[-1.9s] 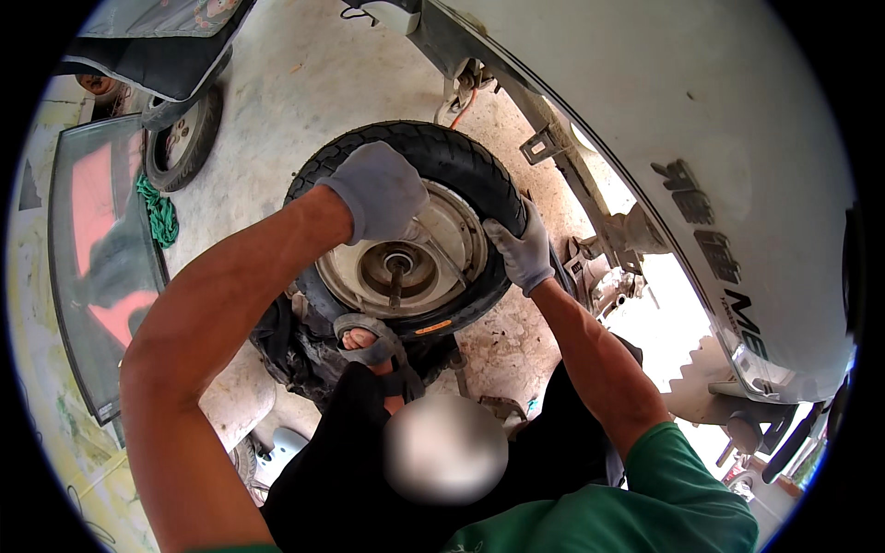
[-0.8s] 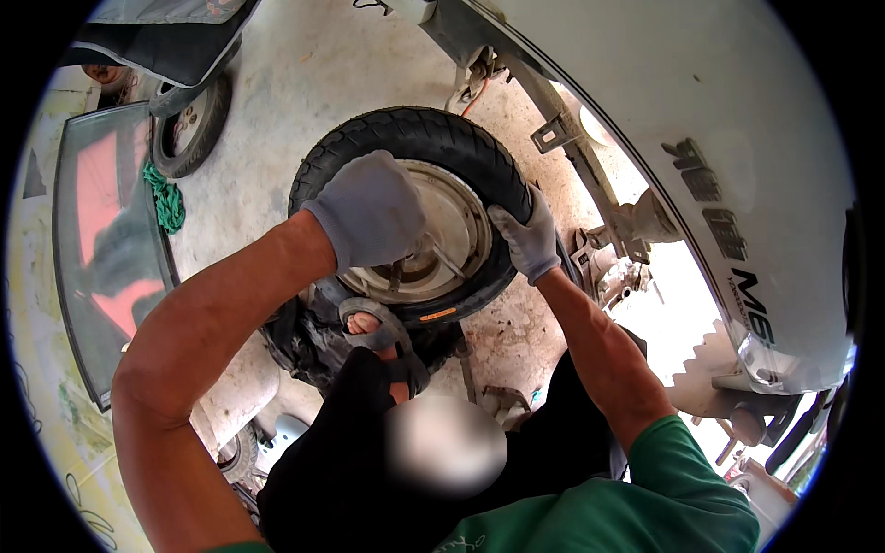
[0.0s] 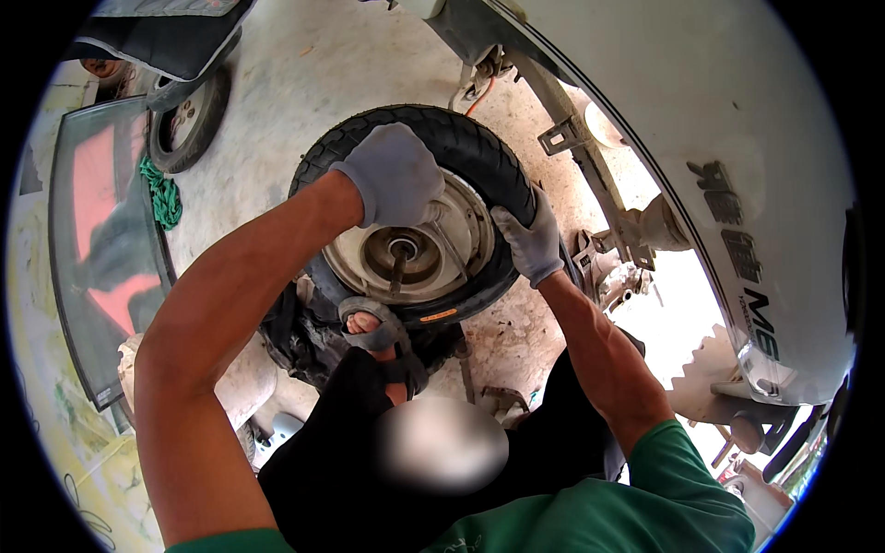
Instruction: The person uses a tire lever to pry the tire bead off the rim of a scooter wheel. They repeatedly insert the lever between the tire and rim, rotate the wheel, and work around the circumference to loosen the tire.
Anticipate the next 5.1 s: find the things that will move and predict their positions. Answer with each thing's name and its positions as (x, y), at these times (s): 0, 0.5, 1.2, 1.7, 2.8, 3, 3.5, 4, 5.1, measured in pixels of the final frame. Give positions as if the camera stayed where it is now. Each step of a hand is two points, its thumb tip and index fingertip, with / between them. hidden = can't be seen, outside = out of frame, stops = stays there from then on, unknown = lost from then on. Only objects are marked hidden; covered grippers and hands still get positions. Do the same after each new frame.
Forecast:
metal tire lever with red grip: (444, 239) (449, 255) (392, 321) (390, 320) (412, 269) stops
left hand: (439, 213)/(408, 193) (445, 232)/(409, 219) (369, 350)/(364, 332) (329, 342)/(338, 323) (383, 280)/(363, 255) (382, 280)/(355, 254) (374, 271)/(351, 249) (368, 263)/(353, 249) (383, 269)/(359, 250)

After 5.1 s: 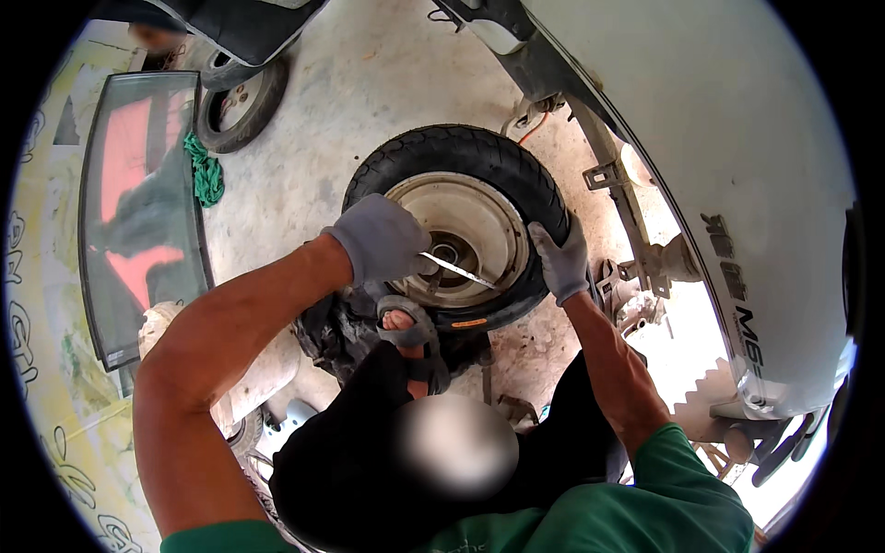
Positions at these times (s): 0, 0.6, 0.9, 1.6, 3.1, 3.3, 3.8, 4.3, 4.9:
metal tire lever with red grip: (451, 267) (472, 290) (484, 308) (508, 332) (518, 341) (514, 336) (514, 320) (517, 325) (508, 315)
scooter wheel with black tire: (455, 231) (455, 228) (448, 229) (449, 232) (444, 227) (443, 226) (444, 223) (448, 228) (492, 273)
left hand: (428, 268)/(407, 249) (450, 305)/(422, 290) (473, 327)/(443, 339) (510, 354)/(509, 370) (539, 372)/(531, 372) (539, 368)/(530, 369) (538, 360)/(533, 359) (540, 364)/(536, 361) (532, 366)/(524, 362)
right hand: (532, 227)/(551, 208) (534, 228)/(552, 210) (528, 226)/(555, 209) (531, 225)/(554, 213) (522, 228)/(545, 199) (520, 228)/(547, 201) (510, 196)/(543, 169) (515, 195)/(543, 171) unknown

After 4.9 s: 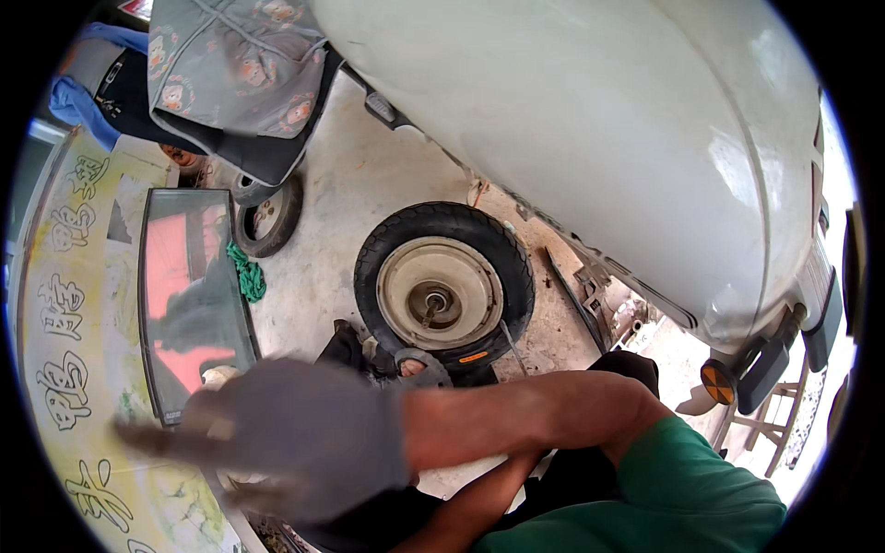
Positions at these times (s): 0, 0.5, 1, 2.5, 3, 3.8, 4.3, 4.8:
metal tire lever with red grip: (516, 353) (528, 371) (544, 369) (540, 375) stops
left hand: (547, 394)/(540, 393) (551, 391)/(549, 392) (553, 391)/(554, 396) (50, 404)/(78, 389) (404, 260)/(387, 242) (435, 230)/(420, 202) (428, 239)/(421, 201) (435, 238)/(425, 202)
right hand: (252, 499)/(156, 421) (480, 300)/(491, 254) (502, 280)/(524, 250) (504, 277)/(525, 246) (501, 278)/(522, 247) (503, 280)/(521, 254) (503, 281)/(526, 251) (483, 262)/(513, 213)

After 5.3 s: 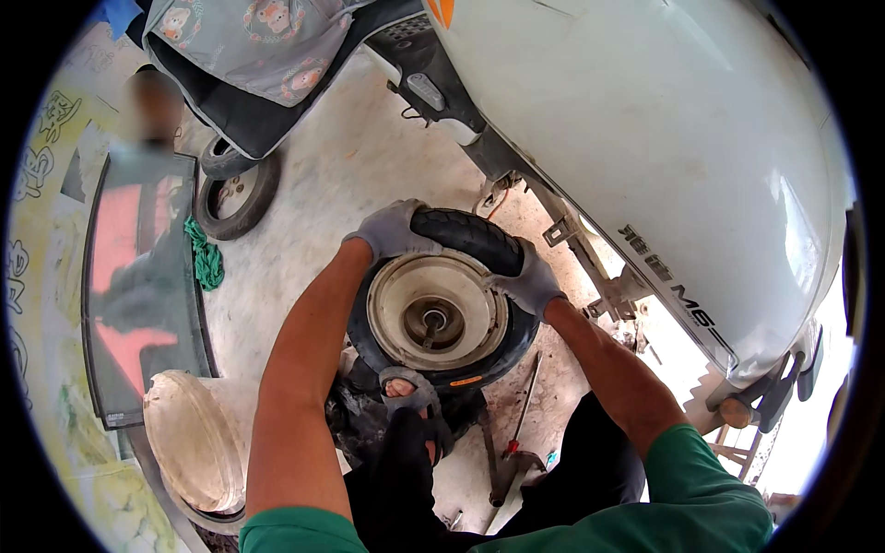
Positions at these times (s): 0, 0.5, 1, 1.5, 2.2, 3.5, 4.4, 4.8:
metal tire lever with red grip: (527, 400) (527, 400) (527, 400) (527, 400) (527, 400) (428, 368) (452, 346) (447, 346)
left hand: (436, 250)/(421, 207) (392, 267)/(375, 239) (391, 269)/(373, 243) (381, 267)/(351, 245) (525, 417)/(504, 410) (394, 372)/(391, 367) (438, 322)/(421, 308) (438, 308)/(416, 304)
right hand: (486, 281)/(513, 240) (503, 280)/(522, 261) (510, 287)/(523, 276) (507, 286)/(520, 275) stops

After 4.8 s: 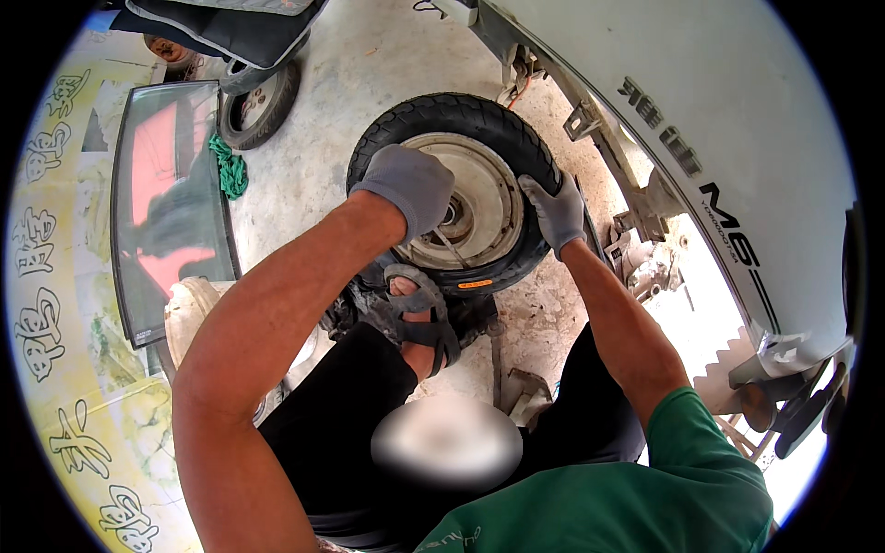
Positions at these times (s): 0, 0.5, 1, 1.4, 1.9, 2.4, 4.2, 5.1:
left hand: (439, 200)/(417, 196) (440, 206)/(421, 197) (431, 206)/(419, 195) (436, 209)/(415, 196) (439, 209)/(420, 195) (430, 216)/(419, 203) stops

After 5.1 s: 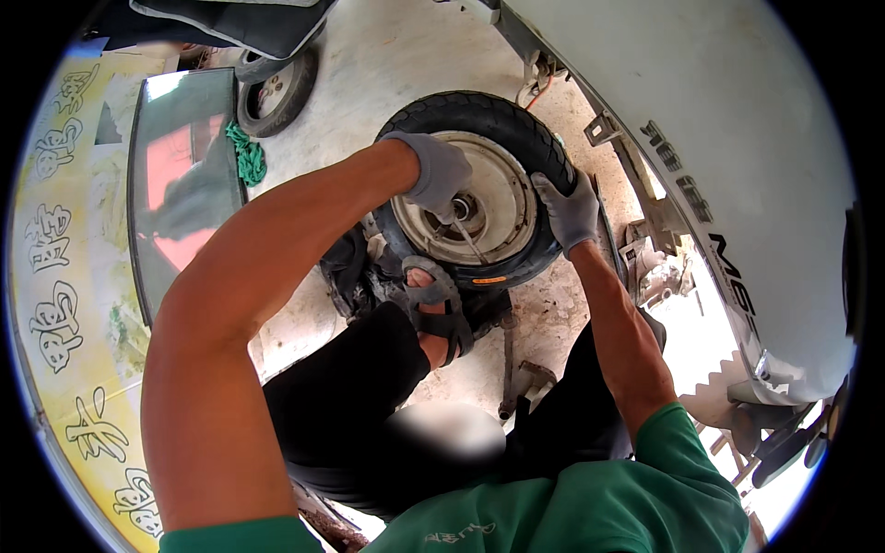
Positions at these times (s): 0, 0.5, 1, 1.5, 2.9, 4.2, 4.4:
left hand: (444, 218)/(440, 196) (449, 227)/(439, 206) (440, 218)/(429, 206) (441, 220)/(434, 221) (445, 220)/(430, 209) (455, 217)/(436, 201) (455, 218)/(436, 202)

